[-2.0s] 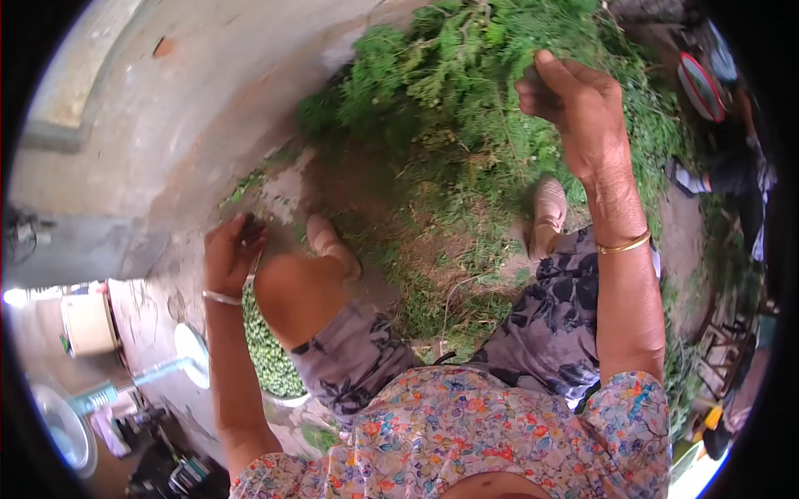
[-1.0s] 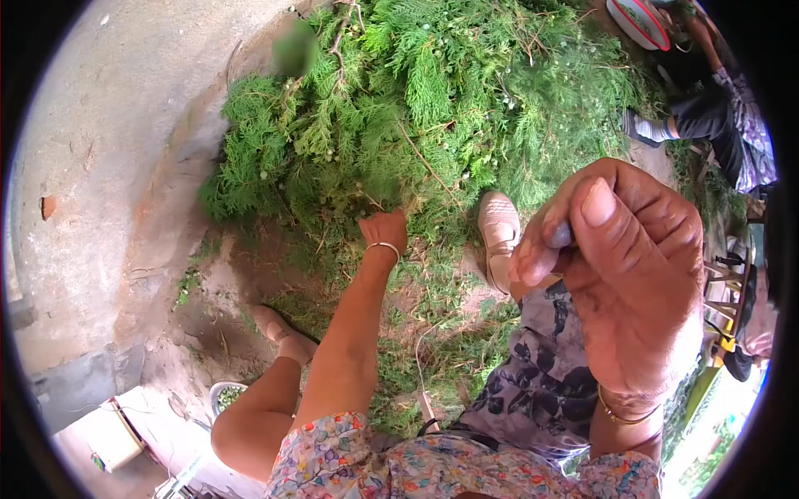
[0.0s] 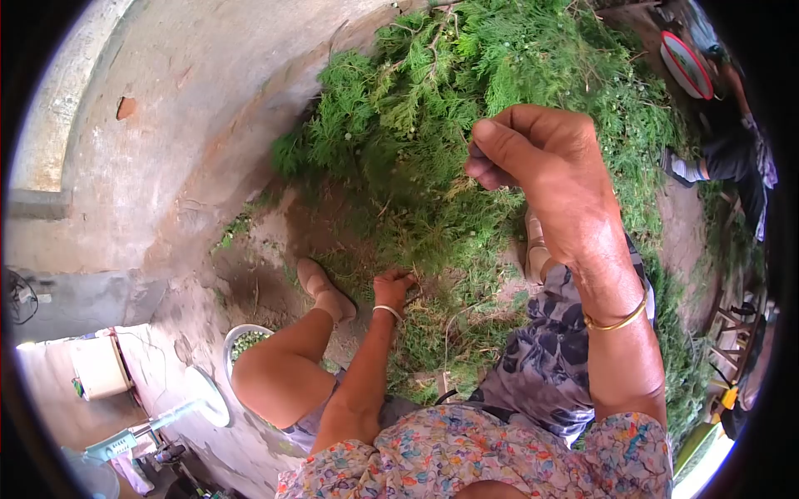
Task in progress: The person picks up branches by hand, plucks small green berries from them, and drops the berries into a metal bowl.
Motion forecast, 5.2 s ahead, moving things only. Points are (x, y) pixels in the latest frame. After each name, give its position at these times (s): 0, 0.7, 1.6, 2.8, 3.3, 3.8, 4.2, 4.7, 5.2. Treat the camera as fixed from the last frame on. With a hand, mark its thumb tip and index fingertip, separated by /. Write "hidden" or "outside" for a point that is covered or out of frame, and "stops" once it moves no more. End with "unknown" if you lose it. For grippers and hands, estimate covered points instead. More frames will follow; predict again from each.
green cypress branch: (406, 241) (407, 240) (346, 186) (318, 207) (327, 194) (330, 204) (345, 200) (339, 202) (331, 205)
left hand: (412, 274)/(408, 269) (415, 276)/(414, 274) (372, 252)/(368, 241) (301, 227)/(304, 233) (303, 243)/(295, 242) (308, 239)/(303, 233) (334, 244)/(330, 246) (322, 245)/(318, 248) (313, 242)/(311, 242)
right hand: (481, 122)/(478, 156) (452, 144)/(454, 172) (377, 213)/(393, 211) (407, 201)/(424, 199) (396, 197)/(391, 190) (394, 197)/(385, 191) (413, 159)/(412, 154) (425, 177)/(421, 182) (401, 179)/(407, 190)

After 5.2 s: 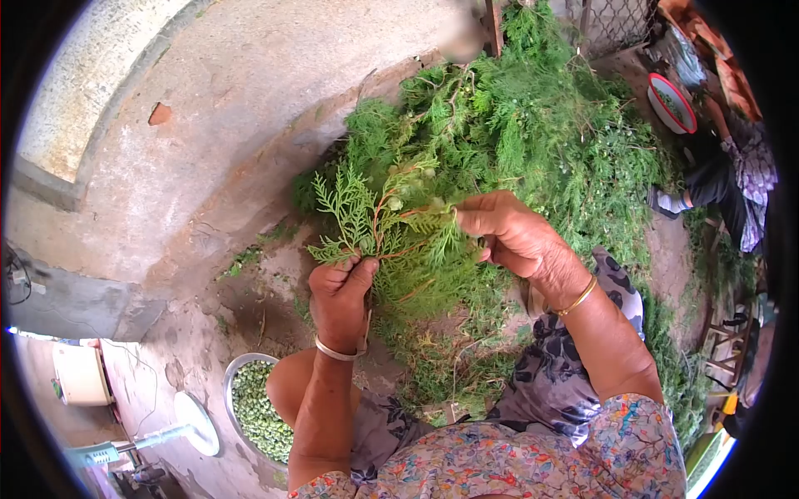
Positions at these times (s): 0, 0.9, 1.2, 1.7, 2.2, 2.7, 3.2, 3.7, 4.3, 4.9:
green cypress branch: (393, 231) (405, 236) (423, 247) (434, 245) (439, 246) (384, 228) (400, 239) (382, 230) (363, 225) (375, 230)
left hand: (369, 263)/(368, 262) (390, 274)/(385, 278) (401, 279)/(383, 293) (414, 273)/(400, 288) (413, 280)/(403, 290) (368, 263)/(364, 262) (392, 248)/(396, 245) (370, 232)/(375, 236) (341, 233)/(349, 245) (364, 237)/(369, 240)
right hand: (456, 212)/(456, 222) (473, 208)/(460, 206) (448, 268)/(434, 246) (456, 220)/(424, 224) (473, 219)/(446, 214) (468, 191)/(469, 206) (438, 262)/(423, 257) (426, 314)/(413, 301) (450, 233)/(444, 233) (425, 230)/(424, 234)

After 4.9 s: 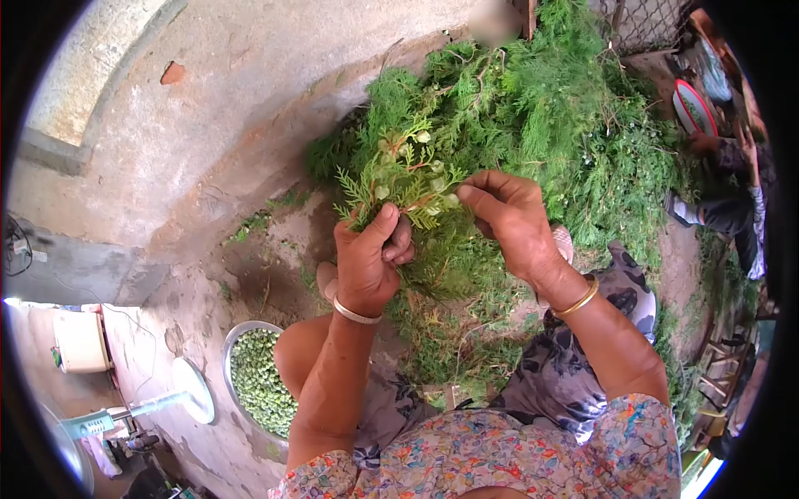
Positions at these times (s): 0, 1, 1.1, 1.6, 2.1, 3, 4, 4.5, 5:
green cypress branch: (402, 197) (409, 199) (409, 199) (372, 222) (397, 212) (451, 220) (443, 219) (448, 220) (441, 225)
left hand: (390, 204)/(394, 208) (394, 204)/(400, 213) (395, 206)/(400, 212) (384, 259)/(373, 212) (426, 263)/(395, 204) (443, 240)/(446, 224) (442, 242)/(445, 226) (443, 244)/(445, 227) (434, 251)/(438, 232)
right hand: (456, 202)/(454, 207) (434, 263)/(442, 258) (435, 264)/(444, 261) (503, 178)/(496, 184) (463, 193)/(456, 202) (464, 223)/(471, 217) (468, 244)/(457, 244) (474, 231)/(466, 229) (475, 242)/(471, 238)

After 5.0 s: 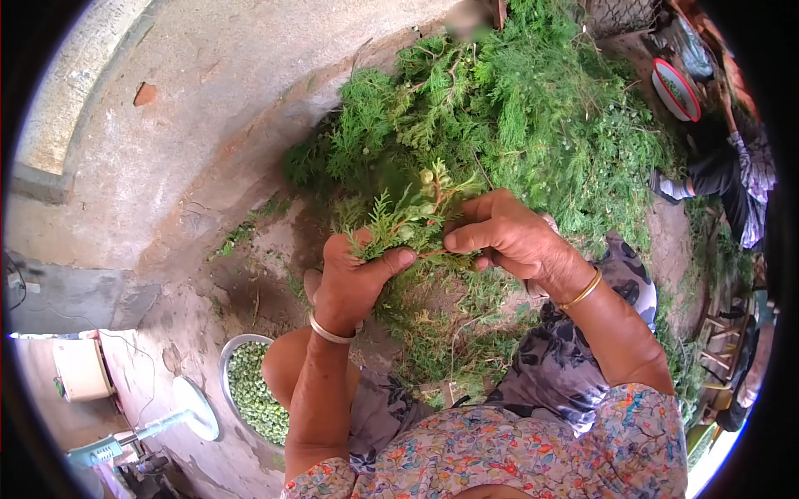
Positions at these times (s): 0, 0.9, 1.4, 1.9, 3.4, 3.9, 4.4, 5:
green cypress branch: (415, 227) (406, 224) (427, 235) (420, 240) (372, 207) (384, 214) (375, 215) hidden
handful of green berries: hidden (473, 227) (485, 230) (488, 229) (498, 158) (469, 192) (477, 199) (205, 351)
left hand: (409, 255)/(412, 234) (380, 248)/(365, 227) (409, 264)/(410, 244) (404, 260)/(404, 242) (358, 230)/(355, 224) (374, 234)/(373, 224) (367, 226)/(368, 222) (315, 278)/(301, 253)
right hand: (450, 242)/(448, 238) (450, 189)/(433, 205) (453, 166)/(429, 200) (449, 195)/(450, 208) (491, 122)/(483, 136) (456, 162)/(446, 170) (459, 171)/(453, 171) (177, 339)/(190, 319)

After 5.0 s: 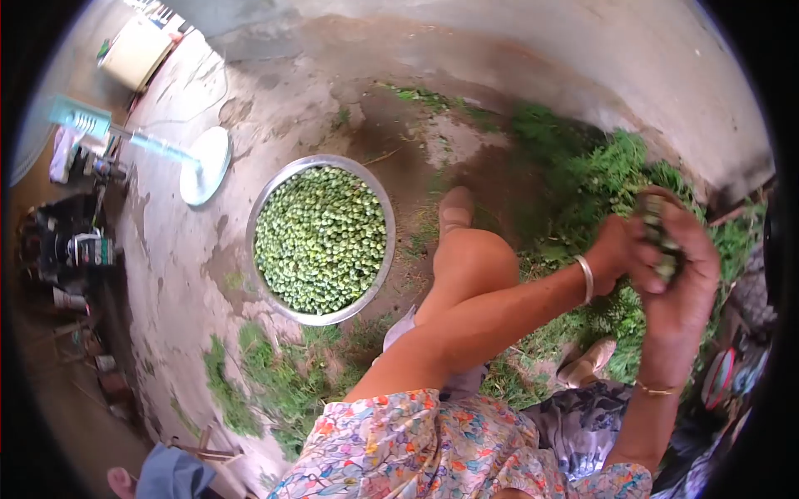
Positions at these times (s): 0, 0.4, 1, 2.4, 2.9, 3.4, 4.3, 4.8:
green cypress branch: hidden hidden hidden (658, 273) (659, 307) (652, 312) (658, 299) (654, 292)
handful of green berries: (659, 240) (293, 210) hidden hidden hidden hidden hidden hidden
left hand: (652, 262)/(646, 236) (641, 241)/(639, 221) (626, 241)/(625, 224) (654, 270)/(647, 264) (652, 298)/(657, 298) (646, 307)/(647, 308) (655, 289)/(655, 290) (656, 294)/(653, 302)
right hand: (672, 212)/(644, 194) (291, 174)/(286, 185) (338, 114)/(317, 139) (695, 301)/(697, 296) (681, 294)/(676, 284) (664, 311)/(659, 296) (674, 309)/(665, 305) (667, 309)/(660, 303)

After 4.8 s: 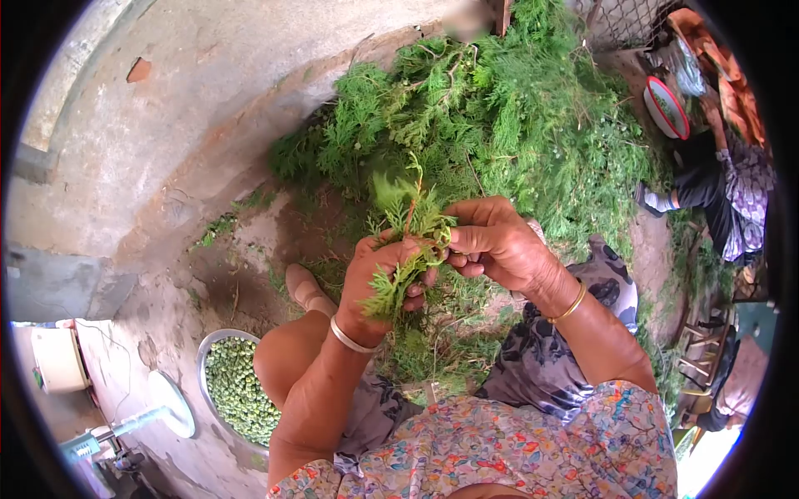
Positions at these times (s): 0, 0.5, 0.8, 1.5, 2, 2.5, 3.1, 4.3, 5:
green cypress branch: (409, 243) (363, 221) (340, 243) (345, 267) (348, 285) (411, 301) (399, 281) hidden hidden
handful of green berries: hidden (452, 231) (409, 253) hidden hidden hidden hidden hidden hidden
left hand: (415, 241)/(427, 246) (352, 215)/(370, 220) (326, 223)/(334, 215) (274, 251)/(284, 241) (301, 249)/(321, 236) (386, 330)/(389, 283) (373, 297)/(362, 277) (385, 253)/(382, 256) (471, 255)/(463, 237)
right hand: (446, 239)/(438, 235) (454, 190)/(438, 210) (407, 176)/(366, 216) (161, 426)/(165, 388) (378, 319)/(387, 325) (467, 345)/(488, 353) (454, 345)/(464, 348) (657, 383)/(648, 377) (628, 200)/(611, 199)

